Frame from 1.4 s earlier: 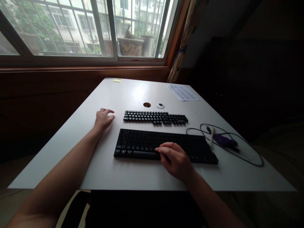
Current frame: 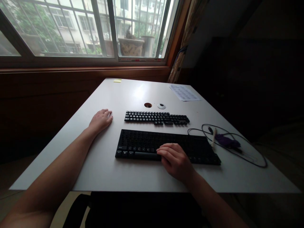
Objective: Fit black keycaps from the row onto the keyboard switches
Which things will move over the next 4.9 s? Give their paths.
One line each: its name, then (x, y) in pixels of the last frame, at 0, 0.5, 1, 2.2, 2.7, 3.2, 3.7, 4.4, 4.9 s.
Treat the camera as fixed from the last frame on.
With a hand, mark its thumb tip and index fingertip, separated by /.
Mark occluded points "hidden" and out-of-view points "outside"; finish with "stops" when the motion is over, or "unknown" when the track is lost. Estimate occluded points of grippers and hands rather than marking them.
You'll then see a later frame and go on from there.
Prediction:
black keycap: (156, 123) (156, 123) (156, 123) (155, 124) (154, 127) (160, 133) (161, 149) stops
right hand: (164, 156)/(157, 155) (149, 160)/(141, 152) (152, 152)/(145, 144) (158, 126)/(155, 124) (156, 128)/(154, 126) (162, 135)/(162, 134) (163, 150)/(163, 150) (162, 150)/(162, 149) (161, 147)/(157, 133)

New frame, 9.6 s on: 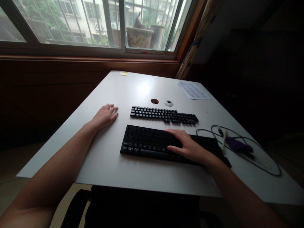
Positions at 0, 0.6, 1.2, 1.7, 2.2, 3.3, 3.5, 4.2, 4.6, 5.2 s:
left hand: (117, 114)/(117, 108) (117, 114)/(117, 108) (117, 114)/(117, 108) (117, 114)/(117, 108) (124, 117)/(122, 122) (134, 115)/(132, 120) (134, 113)/(131, 119) (134, 114)/(132, 119) (134, 116)/(132, 121) (134, 119)/(132, 123)
right hand: (169, 147)/(165, 131) (169, 148)/(165, 131) (168, 149)/(165, 132) (168, 148)/(165, 132) (169, 147)/(166, 131) (173, 147)/(172, 129) (175, 146)/(175, 128) (174, 145)/(174, 128) (174, 144)/(173, 129) (176, 142)/(172, 131)

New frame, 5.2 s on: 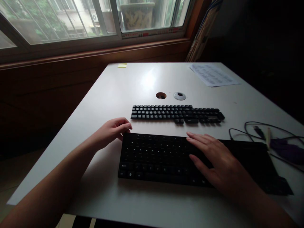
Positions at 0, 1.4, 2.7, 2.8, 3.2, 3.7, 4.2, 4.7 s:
black keycap: (177, 121) (177, 121) (177, 121) (177, 121) (176, 121) (175, 124) (185, 133) (192, 165)
black keyboard: (196, 161) (189, 161) stops
left hand: (133, 125)/(131, 130) (134, 128)/(133, 131) (136, 135)/(135, 136) stops
right hand: (194, 156)/(187, 140) (193, 158)/(184, 153) (197, 135)/(191, 134) (192, 128)/(187, 127) (180, 124)/(177, 121) (178, 125)/(175, 122) (188, 135)/(186, 133) (195, 169)/(192, 167)

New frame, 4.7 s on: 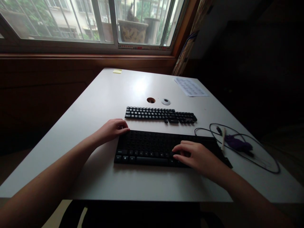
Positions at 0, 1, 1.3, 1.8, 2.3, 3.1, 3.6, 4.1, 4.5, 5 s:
right hand: (175, 155)/(173, 154) (177, 161)/(172, 151) (179, 166)/(173, 154) (179, 166)/(173, 155) (178, 166)/(173, 155) (181, 162)/(175, 154) (175, 157)/(170, 157) (178, 156)/(170, 159) (176, 157)/(170, 158) (181, 158)/(174, 158)

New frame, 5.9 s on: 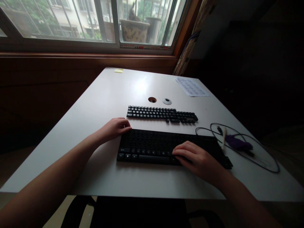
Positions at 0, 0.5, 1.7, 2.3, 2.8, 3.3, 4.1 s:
right hand: (179, 157)/(173, 155) (178, 156)/(172, 154) (176, 156)/(170, 155) (178, 166)/(174, 153) (179, 164)/(173, 154) stops

